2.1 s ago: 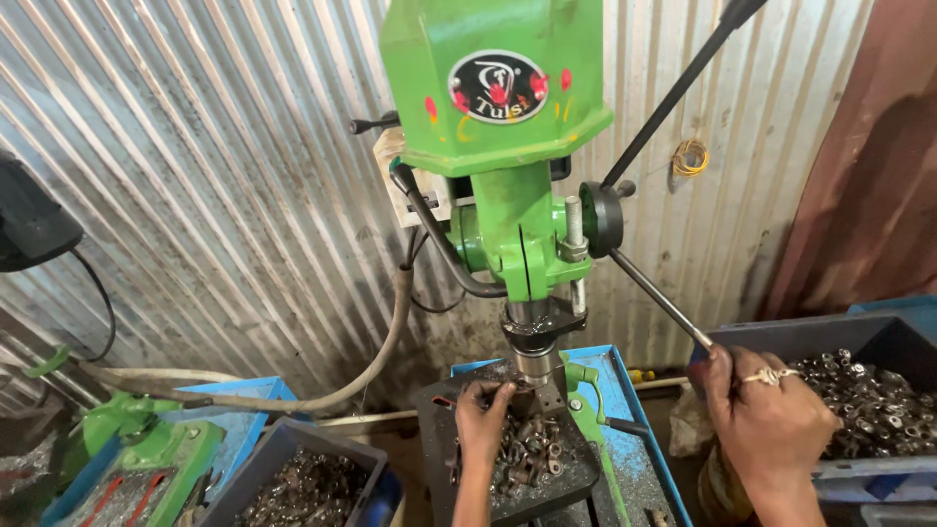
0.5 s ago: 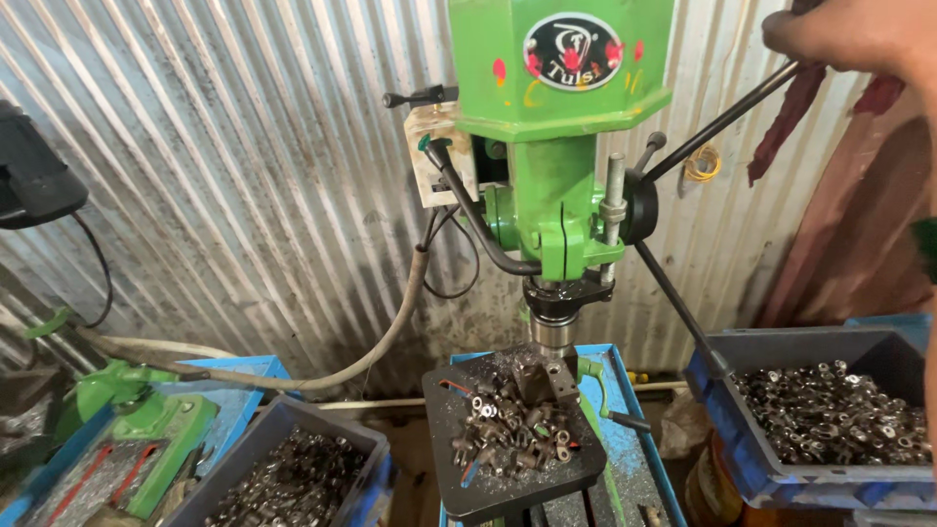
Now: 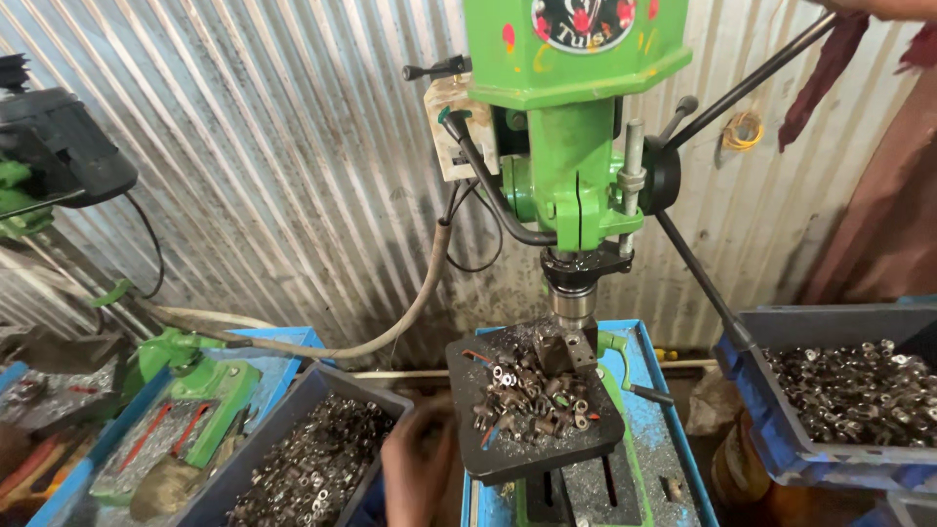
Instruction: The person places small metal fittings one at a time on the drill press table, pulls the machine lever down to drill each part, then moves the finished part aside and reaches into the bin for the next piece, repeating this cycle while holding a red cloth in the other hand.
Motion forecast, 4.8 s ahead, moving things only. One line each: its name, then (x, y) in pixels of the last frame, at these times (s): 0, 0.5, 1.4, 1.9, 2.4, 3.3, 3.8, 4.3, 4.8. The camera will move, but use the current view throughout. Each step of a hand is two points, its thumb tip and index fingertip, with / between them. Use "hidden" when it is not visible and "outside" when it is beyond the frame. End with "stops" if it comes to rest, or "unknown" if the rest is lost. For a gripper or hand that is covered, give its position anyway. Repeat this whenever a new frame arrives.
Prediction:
three-spoke drill press feed lever: (747, 87) (739, 79) (737, 88) (734, 202) (701, 265) (735, 200) (695, 261) (723, 233) (737, 99)
red cloth: (824, 77) (813, 77) (802, 91) (790, 240) (708, 322) (786, 248) (708, 311) (754, 306) (809, 118)
small metal fittings: hidden (500, 362) (541, 344) (548, 340) (544, 336) (541, 333) (542, 331) (539, 336) (541, 346)
left hand: (457, 427)/(452, 416) (514, 368)/(492, 364) (545, 352)/(534, 338) (552, 348)/(540, 339) (541, 363)/(538, 334) (534, 381)/(534, 331) (534, 388)/(535, 331) (535, 363)/(536, 336) (532, 342)/(533, 362)

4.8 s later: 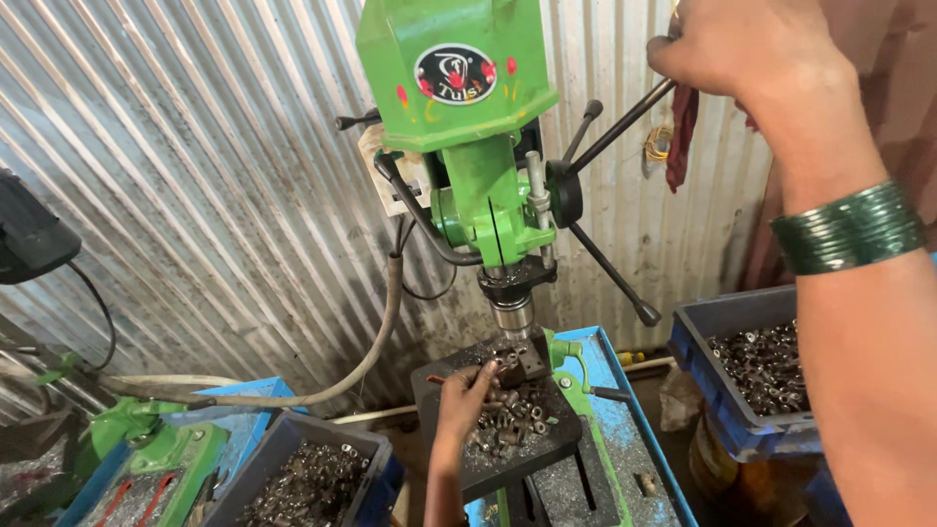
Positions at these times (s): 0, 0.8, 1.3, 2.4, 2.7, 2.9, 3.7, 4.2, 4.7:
three-spoke drill press feed lever: (624, 124) (632, 177) (630, 267) (645, 188) (630, 258) (630, 257) (628, 124) (627, 123) (629, 149)
red cloth: (681, 135) (689, 203) hidden (702, 230) (646, 304) (649, 298) (689, 133) (687, 135) (693, 170)
small metal fittings: hidden hidden hidden hidden hidden hidden hidden (486, 388) (506, 354)
left hand: (495, 360)/(499, 379) (505, 361)/(500, 375) (501, 361)/(490, 366) (507, 352)/(491, 361) (506, 352)/(489, 356) (505, 351)/(488, 349) (550, 412)/(516, 399) (516, 385)/(498, 365) (507, 360)/(500, 351)
right hand: (670, 54)/(698, 60) (691, 144)/(746, 166) (677, 311)/(696, 313) (704, 158)/(761, 177) (688, 291)/(698, 301) (690, 290)/(696, 300) (674, 31)/(706, 36) (665, 23)/(696, 27) (677, 72)/(717, 82)

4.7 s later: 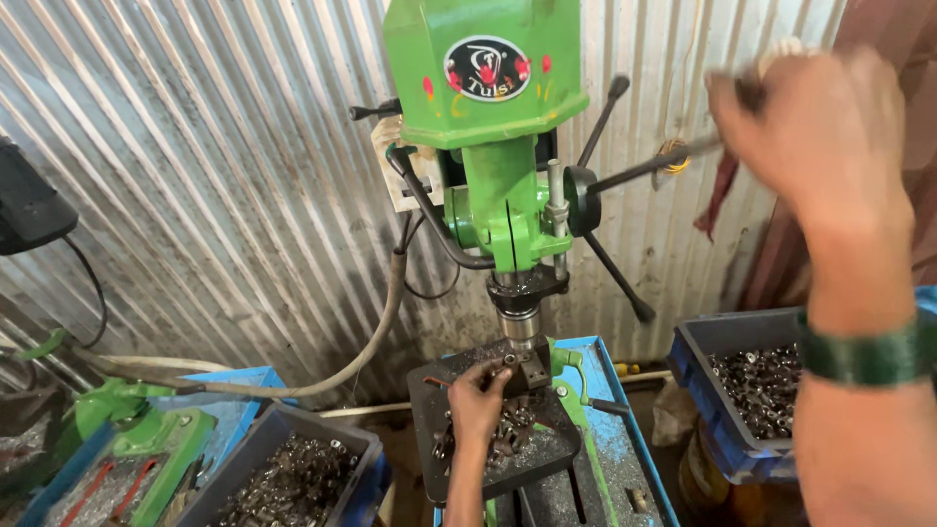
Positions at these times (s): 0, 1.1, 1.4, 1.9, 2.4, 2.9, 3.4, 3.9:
three-spoke drill press feed lever: (654, 164) (641, 272) (657, 141) (639, 275) (642, 280) (653, 126) (646, 125) (653, 150)
red cloth: (720, 190) (662, 328) (730, 158) (658, 321) (657, 312) (712, 135) (701, 139) (710, 168)
left hand: (507, 368)/(500, 358) (504, 404)/(499, 361) (498, 408)/(501, 358) (511, 399)/(501, 359) (515, 400)/(502, 361) (498, 372)/(495, 361) (490, 359)/(492, 358) (494, 364)/(494, 364)
right hand: (713, 87)/(753, 100) (699, 320)/(711, 321) (712, 71)/(764, 78) (698, 315)/(714, 325) (700, 322)/(704, 327) (725, 39)/(756, 35) (706, 25)/(734, 37) (721, 59)/(745, 72)

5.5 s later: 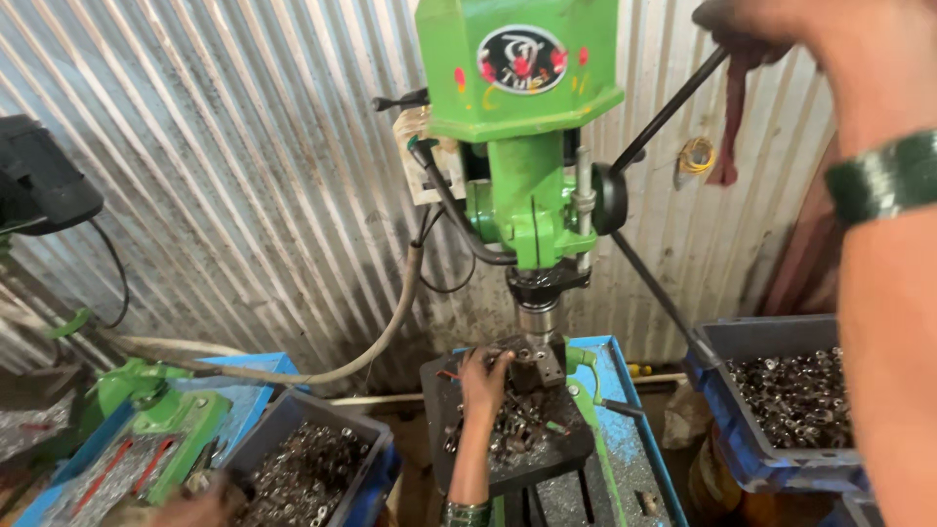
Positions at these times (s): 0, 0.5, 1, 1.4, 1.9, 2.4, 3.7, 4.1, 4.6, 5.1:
three-spoke drill press feed lever: (671, 108) (677, 119) (683, 130) (666, 142) (678, 127) (670, 130) (669, 184) (708, 237) (678, 281) (674, 270)
red cloth: (733, 114) (740, 137) (745, 158) (768, 157) (747, 141) (711, 155) (780, 203) (742, 316) (730, 387) (735, 380)
small metal fittings: (502, 354) (340, 461) hidden hidden hidden hidden hidden hidden hidden hidden
small metal fittings: hidden hidden hidden hidden hidden (493, 410) (535, 361) stops
left hand: (505, 345)/(493, 344) (36, 429)/(46, 387) (340, 409)/(340, 378) (488, 359)/(495, 341) (529, 414)/(525, 400) (508, 413)/(497, 395) (535, 371)/(525, 360) (537, 373)/(527, 361) (533, 372)/(523, 362) (528, 369)/(522, 358)

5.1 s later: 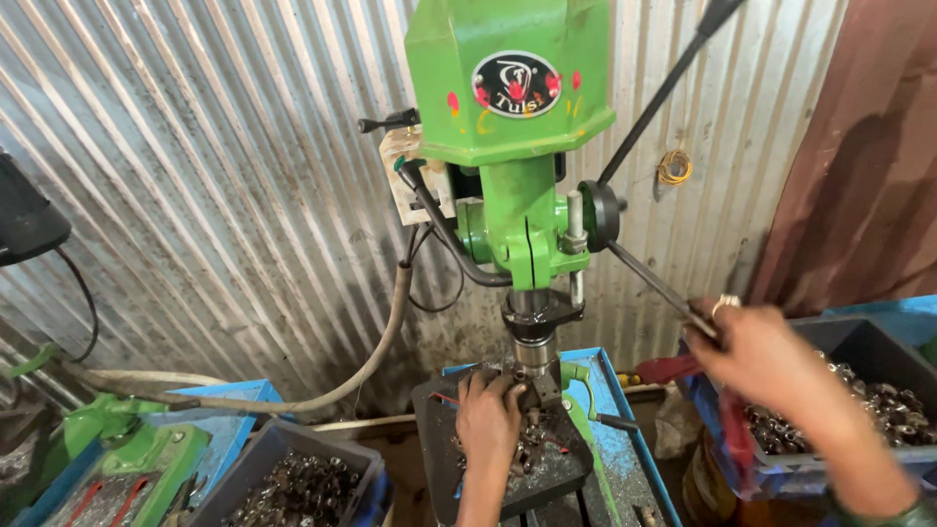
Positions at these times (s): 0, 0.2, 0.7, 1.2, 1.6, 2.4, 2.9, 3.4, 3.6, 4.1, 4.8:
three-spoke drill press feed lever: (659, 287) (670, 211) (656, 295) (669, 255) (654, 194) (655, 295) (656, 297) (667, 179) (679, 214) (659, 287) (674, 198)
red cloth: (723, 395) (820, 277) (697, 394) (771, 368) (791, 224) (695, 397) (696, 402) (813, 178) (809, 280) (699, 393) (756, 254)
left hand: (516, 389)/(510, 378) (511, 389)/(508, 377) (511, 398)/(507, 377) (505, 395)/(503, 382) (502, 389)/(501, 407) (507, 384)/(493, 383) (506, 383)/(491, 383) (513, 378)/(496, 380) (513, 378)/(496, 380) (512, 378)/(496, 379) (423, 424)/(398, 423)
right hand: (688, 334)/(694, 313) (726, 236)/(735, 232) (687, 333)/(702, 322) (705, 290)/(713, 280) (714, 204)/(738, 197) (688, 336)/(706, 331) (690, 341)/(705, 329) (728, 191)/(738, 179) (733, 241)/(737, 222) (692, 328)/(701, 311) (730, 220)/(733, 201)

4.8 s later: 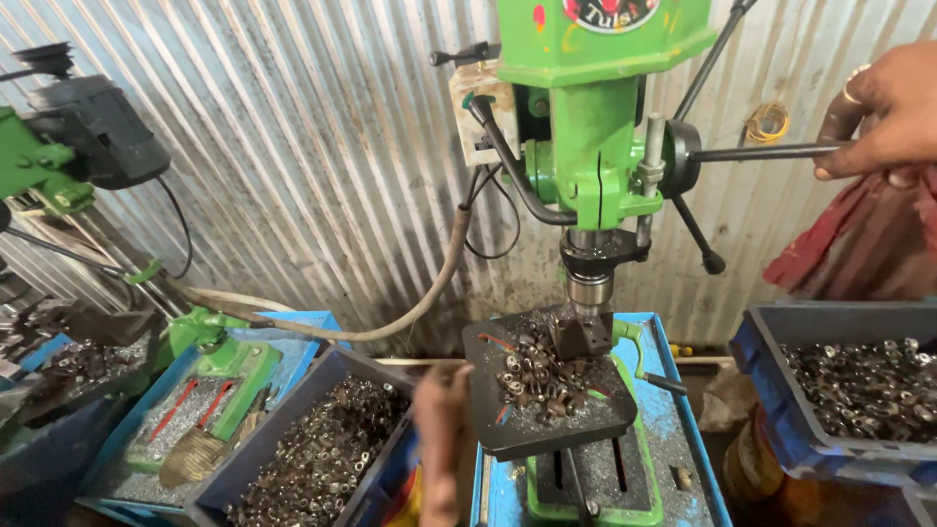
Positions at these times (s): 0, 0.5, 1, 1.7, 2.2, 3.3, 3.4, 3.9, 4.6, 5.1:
three-spoke drill press feed lever: (766, 152) (758, 154) (760, 156) (763, 160) (754, 168) (761, 208) (749, 241) (724, 265) (762, 142) (736, 255)
red cloth: (857, 220) (916, 208) (916, 212) (924, 231) (910, 242) (883, 321) (824, 355) (759, 374) outside (768, 370)
left hand: (471, 363)/(448, 360) (522, 364)/(496, 363) (517, 357)/(493, 365) (512, 353)/(483, 344) (542, 445)/(543, 414) (564, 340)/(557, 327) (563, 341)/(555, 330) (542, 368)/(550, 332) (555, 371)/(563, 327) (565, 368)/(561, 327)
right hand: (830, 179)/(838, 158) (819, 181)/(833, 163) (818, 184)/(833, 165) (819, 188)/(836, 173) (819, 196)/(834, 176) (815, 251)/(828, 228) (781, 282)/(795, 268) (748, 309)/(771, 309) (843, 162)/(861, 150) (762, 299)/(780, 289)

